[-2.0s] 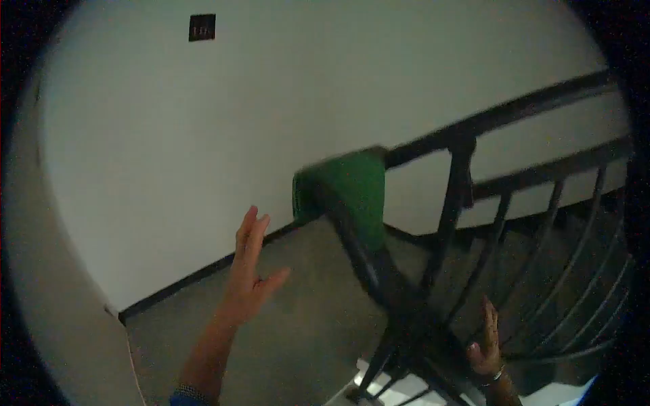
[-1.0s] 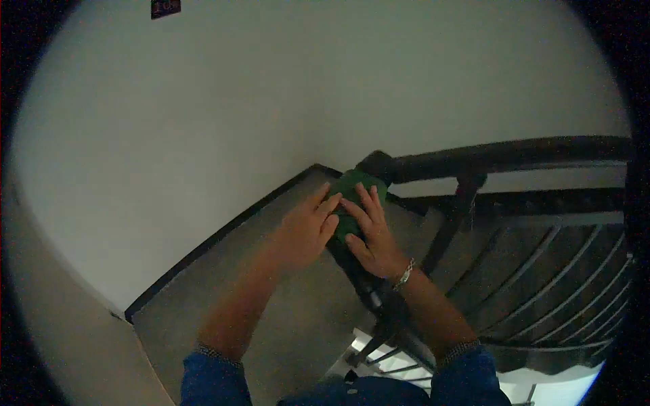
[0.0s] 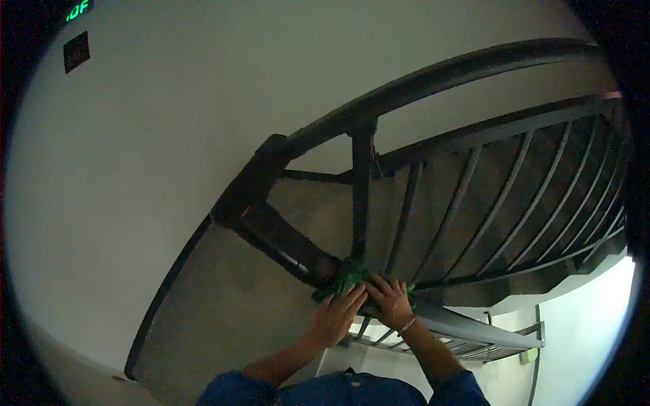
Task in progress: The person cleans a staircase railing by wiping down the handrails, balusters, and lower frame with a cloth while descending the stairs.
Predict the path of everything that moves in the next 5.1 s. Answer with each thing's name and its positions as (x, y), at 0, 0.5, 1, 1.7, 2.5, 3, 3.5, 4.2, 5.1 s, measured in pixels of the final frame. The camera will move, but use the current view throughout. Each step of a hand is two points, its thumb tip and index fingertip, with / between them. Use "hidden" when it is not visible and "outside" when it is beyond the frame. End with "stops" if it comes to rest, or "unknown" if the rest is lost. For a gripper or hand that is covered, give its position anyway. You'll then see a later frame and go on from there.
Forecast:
green cleaning cloth: (355, 281) (355, 226) (340, 249) (356, 261) (244, 320) (257, 326) (299, 296) (313, 305) (316, 313)
left hand: (354, 317)/(364, 295) (287, 234)/(283, 215) (283, 230)/(285, 216) (285, 233)/(286, 219) (271, 316)/(283, 309) (267, 333)/(277, 323) (315, 284)/(323, 280) (328, 305)/(333, 295) (345, 309)/(331, 305)
right hand: (368, 308)/(367, 284) (355, 251)/(349, 238) (352, 269)/(341, 262) (367, 254)/(369, 257) (274, 338)/(268, 327) (283, 315)/(286, 311) (370, 291)/(375, 278) (375, 294)/(376, 282) (359, 320)/(370, 291)

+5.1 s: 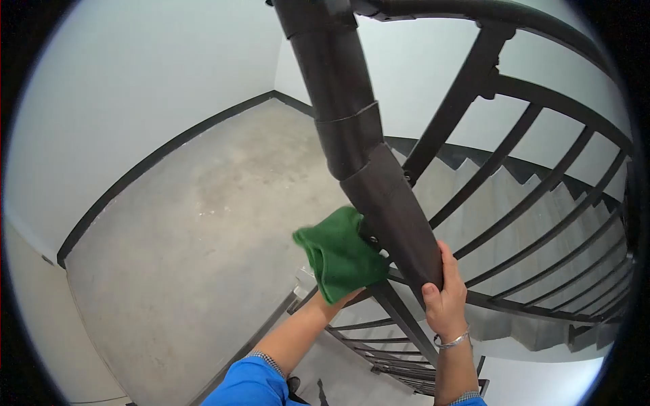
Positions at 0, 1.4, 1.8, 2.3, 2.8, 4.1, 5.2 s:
green cleaning cloth: (340, 254) (366, 216) (340, 262) (322, 276) (322, 277) (372, 193) (304, 283)
left hand: (384, 265)/(368, 249) (371, 220)/(373, 199) (341, 263)/(343, 258) (324, 274)/(334, 268) (325, 276)/(329, 271) (375, 222)/(380, 212) (312, 290)/(314, 289)
right hand: (427, 285)/(441, 246) (500, 306)/(501, 279) (568, 361)/(573, 342) (561, 335)/(562, 315) (548, 319)/(548, 298) (464, 277)/(453, 250) (410, 277)/(431, 266)

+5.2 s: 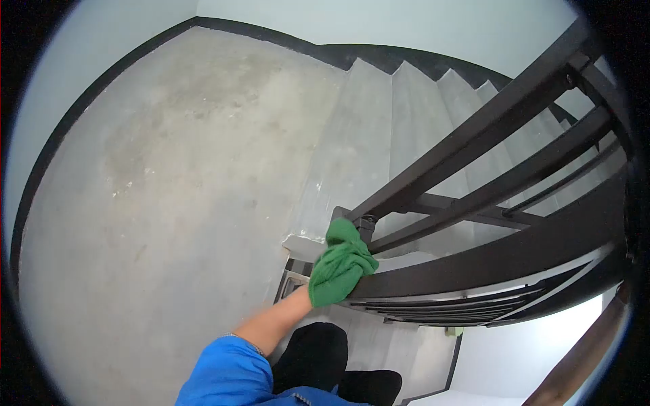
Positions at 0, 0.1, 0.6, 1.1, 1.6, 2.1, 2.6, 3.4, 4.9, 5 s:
green cleaning cloth: (340, 264) (334, 272) (329, 283) (335, 214) (330, 249) (331, 293) (294, 291) (331, 299) (448, 292) (437, 318)
left hand: (361, 272)/(367, 271) (362, 273)/(368, 272) (350, 281)/(354, 274) (350, 209)/(347, 205) (350, 250)/(353, 242) (351, 306)/(353, 291) (299, 290)/(296, 284) (362, 301)/(357, 272) (456, 252)/(457, 246) (449, 278)/(446, 273)
right hand: (591, 210)/(583, 189) (594, 219)/(590, 198) (591, 295)/(604, 276) (464, 271)/(480, 228) (465, 275)/(481, 226) (472, 276)/(488, 225) (474, 273)/(491, 230) (471, 281)/(458, 247) (416, 352)/(410, 339) (416, 344)/(412, 329)

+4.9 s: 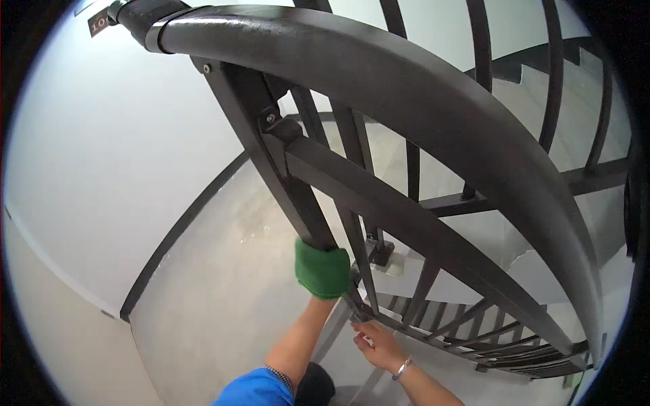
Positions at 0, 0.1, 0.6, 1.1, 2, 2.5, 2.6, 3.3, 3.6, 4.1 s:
green cleaning cloth: (323, 270) (322, 289) (357, 364) (365, 355) (375, 345) (374, 329) (378, 328) (365, 320) (378, 332) (400, 331)
left hand: (327, 243)/(315, 237) (339, 265)/(326, 258) (341, 369)/(349, 352) (347, 273)/(328, 248) (347, 372)/(339, 357) (323, 397)/(324, 387) (323, 398)/(326, 390) (323, 391)/(327, 383) (323, 396)/(326, 387) (317, 381)/(317, 370)
right hand: (357, 341)/(355, 328) (364, 336)/(365, 322) (377, 359)/(360, 356) (354, 305)/(367, 292) (387, 336)/(375, 336) (374, 311)/(377, 312) (372, 312)/(377, 310) (361, 322)/(361, 315) (377, 333)/(379, 327) (403, 326)/(405, 319)

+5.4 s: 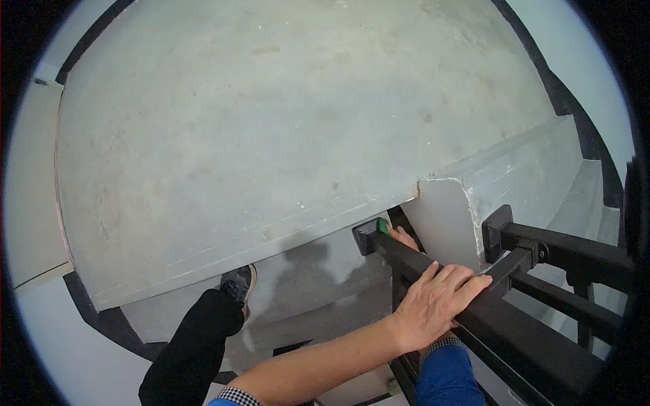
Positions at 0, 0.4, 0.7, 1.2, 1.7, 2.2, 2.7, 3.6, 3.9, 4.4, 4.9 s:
green cleaning cloth: (384, 226) (401, 272) (415, 313) outside hidden hidden hidden hidden outside outside hidden
left hand: (458, 308)/(486, 276) (456, 316)/(488, 280) (457, 321)/(481, 284) outside unknown
right hand: (388, 241)/(386, 229) (373, 239)/(375, 230) (408, 280)/(413, 273) outside unknown

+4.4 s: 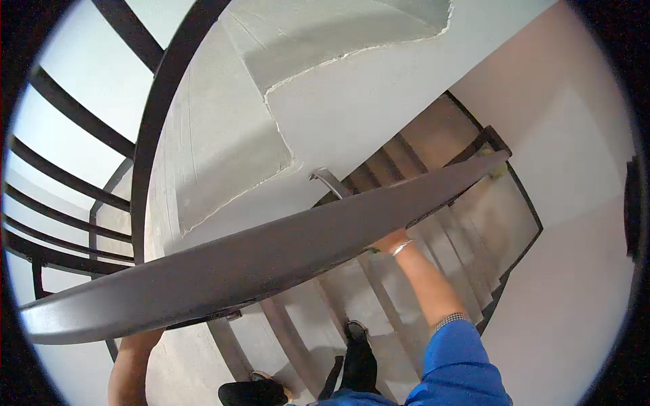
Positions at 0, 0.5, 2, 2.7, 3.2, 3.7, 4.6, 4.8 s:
green cleaning cloth: (374, 249) hidden (186, 327) (138, 343) (154, 338) (232, 312) (240, 319) (241, 306)
left hand: (178, 310)/(169, 286) (174, 299)/(166, 282) (134, 350)/(112, 354) (125, 341)/(117, 338) (144, 340)/(133, 335) stops
right hand: (360, 244)/(361, 215) (278, 270)/(277, 240) (191, 338)/(185, 321) (124, 344)/(128, 336) (144, 338)/(143, 333) (228, 314)/(225, 307) (232, 307)/(226, 303) (233, 300)/(229, 301)

